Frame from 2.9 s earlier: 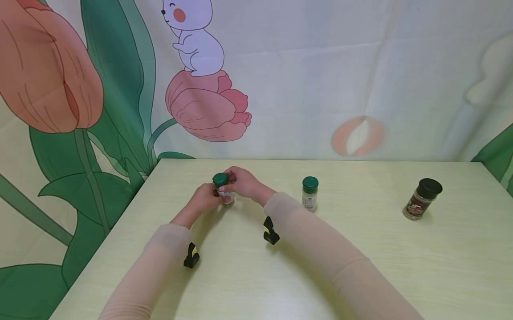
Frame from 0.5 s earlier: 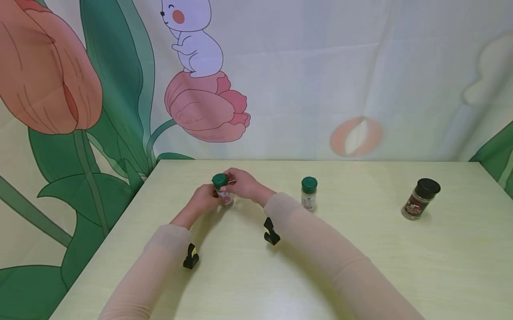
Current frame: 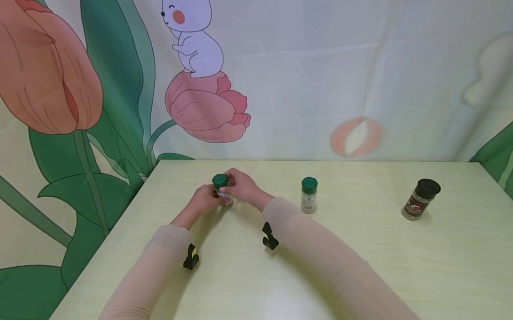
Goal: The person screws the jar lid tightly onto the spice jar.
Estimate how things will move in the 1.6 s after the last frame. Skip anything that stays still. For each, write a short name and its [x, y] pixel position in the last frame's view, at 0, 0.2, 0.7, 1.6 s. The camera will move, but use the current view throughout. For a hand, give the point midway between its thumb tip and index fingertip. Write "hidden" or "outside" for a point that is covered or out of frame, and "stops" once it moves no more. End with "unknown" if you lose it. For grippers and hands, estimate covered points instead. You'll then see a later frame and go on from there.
right hand: [220, 181] [219, 181] [229, 181] [270, 202]

